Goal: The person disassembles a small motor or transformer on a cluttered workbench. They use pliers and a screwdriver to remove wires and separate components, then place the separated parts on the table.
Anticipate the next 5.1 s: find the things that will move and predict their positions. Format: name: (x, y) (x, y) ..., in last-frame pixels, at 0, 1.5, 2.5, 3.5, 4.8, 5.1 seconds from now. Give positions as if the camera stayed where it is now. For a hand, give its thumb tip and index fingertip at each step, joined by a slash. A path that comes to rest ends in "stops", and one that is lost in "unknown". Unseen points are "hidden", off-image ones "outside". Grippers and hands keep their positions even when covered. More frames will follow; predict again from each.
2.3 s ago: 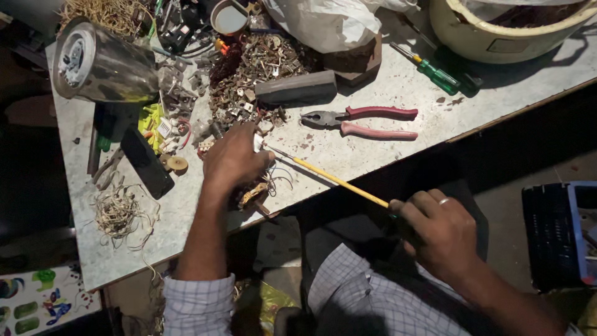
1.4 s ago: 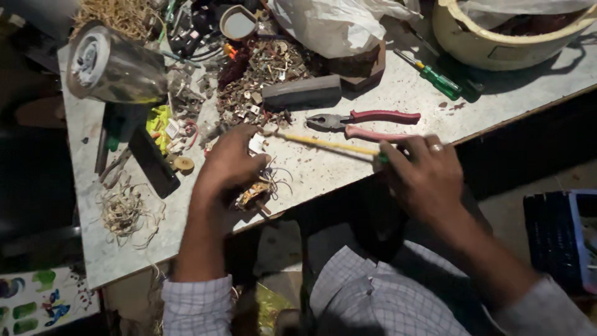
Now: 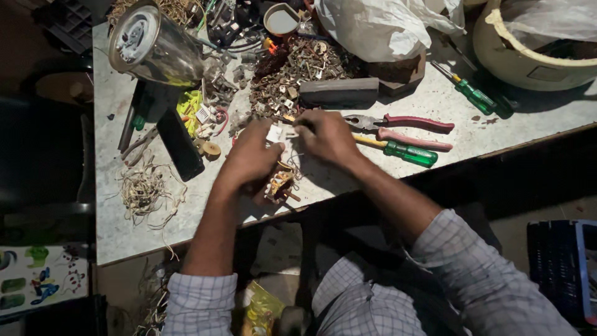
small motor with white plastic fitting: (276, 168) (269, 178) (284, 177) (269, 153) (289, 176) (290, 175)
left hand: (281, 146)/(271, 122) (283, 168)/(279, 140) (302, 175)/(297, 147) (280, 146)/(274, 127) (307, 161)/(303, 142) (309, 161)/(305, 143)
right hand: (296, 131)/(295, 124) (339, 152)/(319, 123) (324, 159)/(309, 145) (286, 191)/(254, 169) (405, 131)/(403, 103) (391, 128)/(394, 103)

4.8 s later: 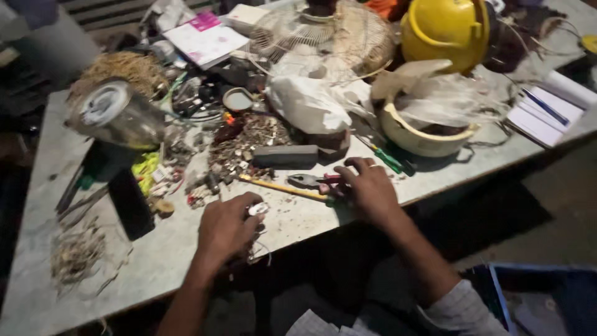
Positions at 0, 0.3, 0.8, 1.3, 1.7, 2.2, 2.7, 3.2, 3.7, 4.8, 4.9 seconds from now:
pliers with red and pink handles: (325, 182) (321, 183) (328, 175) (348, 185) (297, 239) (275, 232) (279, 228) (283, 228) (286, 227) (289, 190) (291, 191)
small motor with white plastic fitting: (246, 231) (247, 231) (235, 230) (235, 226) (231, 230) (227, 231) (228, 232) (229, 232) (228, 231) (237, 227) (235, 228)
left hand: (263, 217)/(259, 201) (264, 217)/(261, 202) (254, 209)/(247, 195) (252, 209)/(251, 196) (244, 214)/(244, 200) (241, 214)/(244, 200) (242, 214)/(237, 199) (241, 213)/(236, 201) (243, 213)/(241, 202) (250, 204)/(239, 196) (250, 205)/(240, 197)
right hand: (339, 192)/(335, 170) (329, 190)/(329, 172) (344, 183)/(344, 172) (364, 194)/(348, 192) (312, 279)/(299, 267) (292, 267)/(276, 257) (283, 256)/(287, 249) (290, 259)/(290, 248) (289, 265)/(289, 252) (302, 192)/(306, 171) (308, 195)/(306, 169)

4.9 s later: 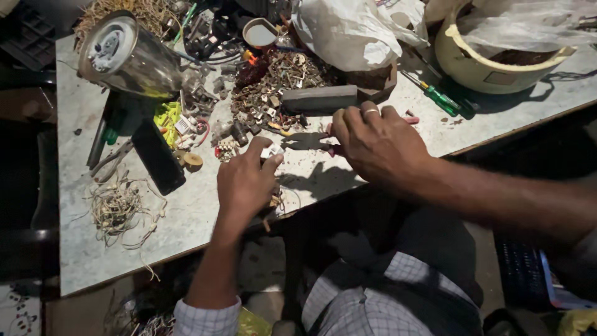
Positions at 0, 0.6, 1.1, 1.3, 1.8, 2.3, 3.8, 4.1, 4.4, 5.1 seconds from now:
pliers with red and pink handles: (330, 141) (330, 162) (335, 192) (330, 207) (331, 206) (336, 174) (335, 186) (324, 195) (337, 193) (354, 184)
small motor with white plastic fitting: (265, 179) (260, 180) (262, 189) (262, 192) (262, 187) (263, 187) (266, 179) (265, 182) (263, 183) (268, 186)
left hand: (280, 155)/(268, 145) (285, 165)/(278, 132) (286, 169)/(287, 162) (287, 177)/(289, 171) (282, 187)/(281, 167) (278, 174)/(267, 168) (283, 165)/(278, 152) (282, 168)/(276, 156) (282, 169)/(274, 158) (277, 180)/(278, 165)
right hand: (348, 143)/(346, 111) (342, 179)/(339, 147) (358, 216)/(329, 193) (364, 223)/(319, 215) (339, 231)/(332, 232) (347, 185)/(349, 168) (343, 218)/(338, 214) (352, 207)/(324, 215) (349, 220)/(317, 218) (381, 205)/(350, 173)

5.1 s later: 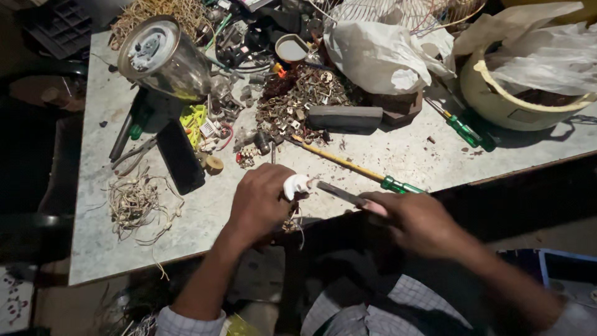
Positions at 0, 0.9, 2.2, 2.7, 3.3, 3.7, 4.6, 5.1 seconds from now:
pliers with red and pink handles: (365, 204) (395, 194) (379, 175) (362, 157) (359, 157) (358, 156) (367, 162) (372, 153)
small motor with white plastic fitting: (282, 200) (290, 205) (284, 191) (282, 185) (286, 200) (286, 208) (283, 198) (287, 198)
left hand: (291, 195)/(293, 180) (296, 209)/(304, 196) (317, 216)/(304, 187) (303, 196)/(304, 179) (319, 181)/(318, 153) (316, 185)/(321, 155) (310, 181)/(308, 171) (318, 185)/(316, 172)
right hand: (390, 228)/(362, 194) (439, 206)/(393, 170) (402, 170)/(396, 154) (373, 140)/(380, 125) (379, 155)/(375, 123) (384, 144)/(372, 106) (390, 164)/(380, 141) (405, 152)/(385, 122)

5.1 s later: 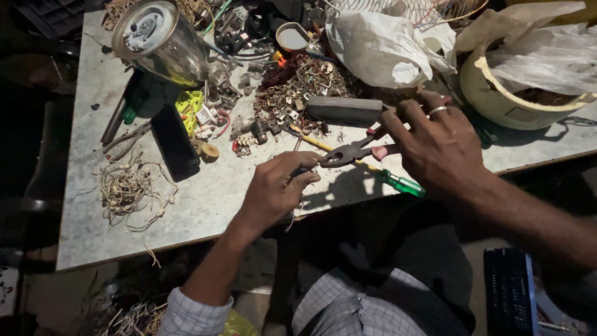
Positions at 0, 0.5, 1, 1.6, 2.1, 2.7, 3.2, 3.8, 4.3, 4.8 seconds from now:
pliers with red and pink handles: (371, 145) (374, 146) (373, 146) (371, 150) (372, 147) (404, 230) (403, 228) (401, 193) (381, 217) (373, 231)
small motor with white plastic fitting: (289, 185) (287, 184) (286, 186) (288, 190) (265, 199) (265, 199) (316, 198) (303, 188) (292, 178) (288, 178)
left hand: (316, 176)/(314, 162) (318, 177)/(312, 161) (320, 178)/(314, 165) (332, 182)/(319, 139) (354, 168)/(347, 145) (366, 221)/(378, 207) (341, 222)/(334, 191) (335, 212)/(332, 184) (319, 201)/(335, 173) (362, 231)/(361, 214)
right hand: (405, 145)/(386, 113) (414, 138)/(390, 106) (410, 139)/(390, 109) (404, 122)/(400, 109) (386, 155)/(400, 114) (432, 248)/(392, 259) (426, 265)/(408, 248) (425, 189)/(436, 181) (391, 221)/(407, 224) (378, 238)/(390, 234)

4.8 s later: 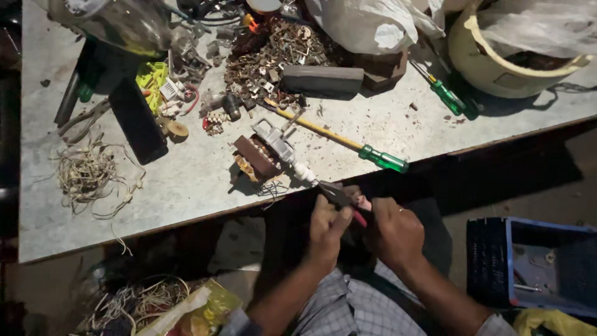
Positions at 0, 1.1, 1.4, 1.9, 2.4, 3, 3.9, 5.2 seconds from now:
pliers with red and pink handles: (358, 207) (352, 221) (355, 225) (354, 219) (352, 233) (347, 226) (355, 240) (353, 226)
left hand: (347, 208)/(346, 190) (353, 188)/(345, 201) (357, 200)/(342, 211) (352, 204)/(342, 200) (352, 202)/(337, 215) (343, 198)/(336, 197) (308, 211)/(307, 206) (304, 208)/(303, 207)
right hand: (363, 213)/(375, 209) (354, 239)/(367, 215) (371, 250)/(354, 232) (362, 235)/(373, 223) (365, 266)/(351, 247) (358, 244)/(359, 224) (361, 267)/(348, 236) (360, 250)/(352, 236)

